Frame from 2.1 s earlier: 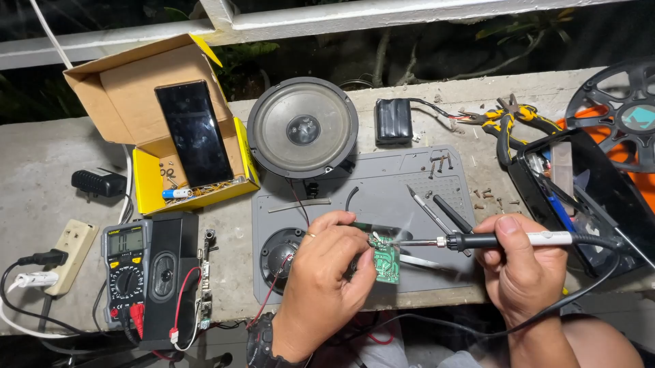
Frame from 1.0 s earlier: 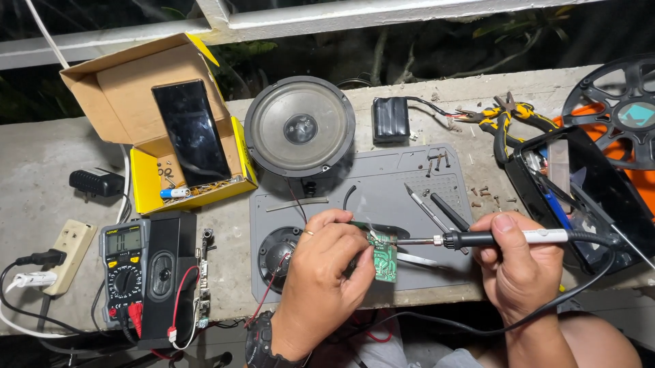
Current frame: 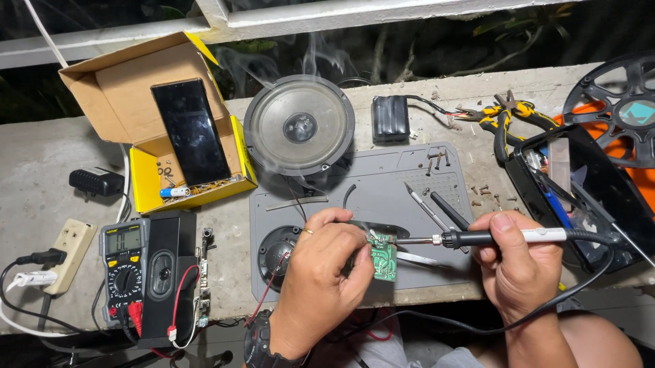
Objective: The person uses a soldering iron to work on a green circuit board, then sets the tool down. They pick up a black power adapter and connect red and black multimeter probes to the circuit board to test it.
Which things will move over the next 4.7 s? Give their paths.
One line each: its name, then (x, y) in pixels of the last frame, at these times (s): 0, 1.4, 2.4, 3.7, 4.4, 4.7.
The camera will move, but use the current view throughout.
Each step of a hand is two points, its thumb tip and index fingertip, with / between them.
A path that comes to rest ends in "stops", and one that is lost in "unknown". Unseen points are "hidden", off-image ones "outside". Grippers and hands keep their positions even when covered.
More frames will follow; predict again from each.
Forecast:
soldering iron: (475, 238) (479, 263) (473, 260) stops
right hand: (499, 215)/(477, 227) (509, 250)/(486, 251) (506, 249)/(485, 251) stops

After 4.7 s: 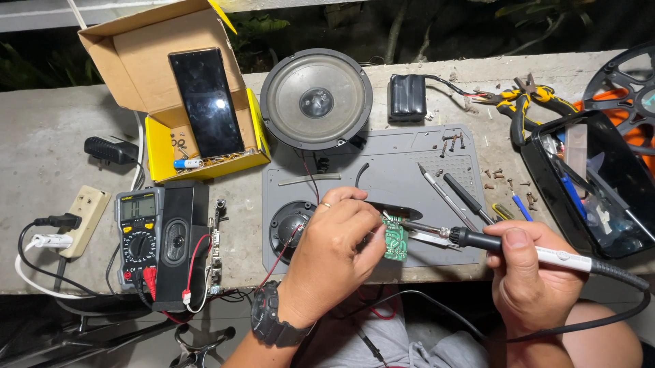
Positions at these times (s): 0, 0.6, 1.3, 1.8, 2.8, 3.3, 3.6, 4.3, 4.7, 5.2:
soldering iron: (484, 241) (484, 242) (483, 242) (483, 242) (524, 233) (446, 210) (447, 214) (475, 234) (461, 276) (409, 259)
green circuit board with black faceplate: (393, 235) (393, 235) (393, 235) (394, 235) (392, 244) (389, 244) (389, 244) (364, 254) stops
piece of solder wire: hidden hidden hidden hidden hidden hidden hidden (337, 251) (296, 242) (246, 231)
left hand: (381, 223)/(374, 234) (382, 222)/(375, 233) (383, 222)/(376, 233) (381, 222)/(374, 232) (380, 236)/(377, 241) (382, 252)/(375, 261) (382, 259)/(376, 267) (326, 264)/(326, 256) (249, 219)/(242, 196) unknown
right hand: (515, 229)/(493, 232) (515, 230)/(494, 233) (515, 230)/(493, 232) (515, 231)/(492, 232) (544, 265)/(540, 235) (419, 242)/(437, 220) (418, 246)/(437, 225) (463, 271)/(463, 247) (449, 321)/(448, 291) (396, 305)/(396, 273)

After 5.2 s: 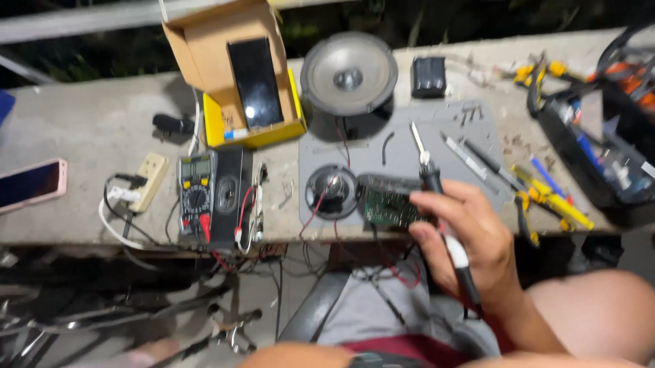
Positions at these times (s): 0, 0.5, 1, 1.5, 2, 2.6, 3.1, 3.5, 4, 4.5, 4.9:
soldering iron: (433, 187) (451, 199) (399, 205) (394, 211) (263, 164) (255, 200) (169, 207) (47, 189) (81, 170) (105, 158) (120, 159)
right hand: (421, 227)/(421, 200) (439, 233)/(439, 208) (403, 269)/(385, 221) (366, 271)/(417, 203) (383, 303)/(377, 282) (338, 275)/(334, 256) (293, 342)/(275, 312) (305, 320)/(293, 297) (302, 310)/(294, 295) (304, 309)/(298, 296) (312, 300)/(309, 288)

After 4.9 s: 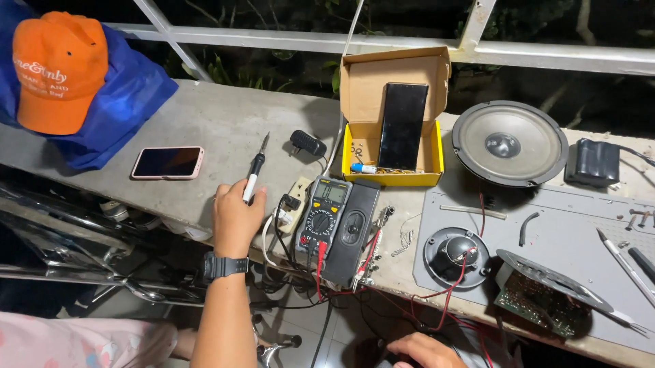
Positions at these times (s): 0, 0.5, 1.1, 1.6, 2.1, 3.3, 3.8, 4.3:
soldering iron: (256, 167) (256, 170) (260, 183) stops
green circuit board with black faceplate: (545, 294) (545, 294) (545, 294) (545, 294) (545, 294) (591, 312) (569, 323) (574, 344)
left hand: (259, 189)/(250, 180) (250, 196)/(233, 186) (262, 210)/(247, 204) (446, 336)/(432, 340) outside (610, 365)/(538, 280) outside/(506, 288) outside/(522, 300)
right hand: (394, 364)/(389, 348) outside/(392, 349) outside/(393, 354) outside outside outside outside outside/(647, 364)

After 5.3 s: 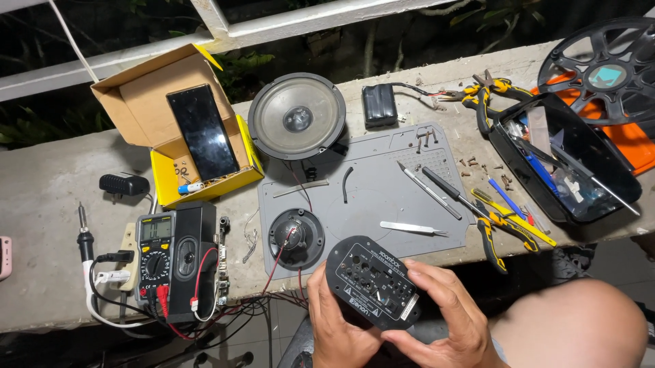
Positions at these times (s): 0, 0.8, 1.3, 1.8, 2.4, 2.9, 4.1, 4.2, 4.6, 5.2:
green circuit board with black faceplate: (372, 282) (370, 281) (373, 278) (371, 277) (373, 292) (376, 290) (383, 292) (384, 292) (396, 278) (397, 262)
left hand: (395, 307)/(331, 259) (396, 308)/(331, 259) (399, 307)/(332, 258) (402, 316)/(329, 260) (382, 297)/(331, 272) (384, 299)/(333, 273) (394, 325)/(345, 261) (394, 324)/(344, 260) (418, 325)/(350, 260) (423, 312)/(359, 254)
right hand: (383, 332)/(413, 274) (381, 328)/(411, 271) (388, 325)/(399, 300) (385, 328)/(412, 281) (391, 328)/(410, 300) (392, 323)/(403, 300) (386, 359)/(406, 316) (389, 355)/(400, 316) (443, 307)/(432, 266) (453, 262)/(430, 255)

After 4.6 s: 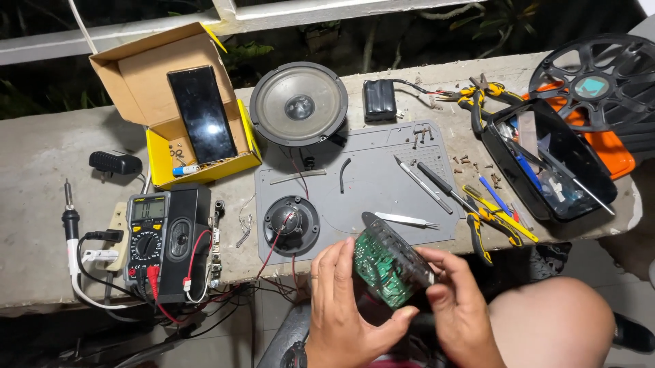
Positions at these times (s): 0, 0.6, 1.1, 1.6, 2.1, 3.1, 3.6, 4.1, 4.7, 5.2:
green circuit board with black faceplate: (391, 264) (394, 250) (390, 249) (382, 244) (376, 237) (383, 240) stops
red multimeter lead: (158, 302) (158, 302) (158, 302) (158, 302) (158, 302) (158, 302) (158, 302) (165, 307) (165, 342) (190, 328)
left hand: (413, 305)/(351, 242) (419, 294)/(360, 236) (414, 292)/(358, 235) (401, 287)/(348, 230) (394, 282)/(338, 232) (347, 334)/(343, 303) (100, 303)/(105, 287) (183, 321)/(187, 313) outside/(196, 336) (278, 359)/(278, 361)
right hand: (437, 290)/(426, 254) (446, 251)/(423, 245) (440, 251)/(422, 247) (431, 245)/(411, 227) (416, 218)/(396, 219) (427, 242)/(424, 220) (279, 333)/(275, 323) (222, 353)/(215, 348) (215, 361)/(233, 360) (232, 343)/(228, 309)

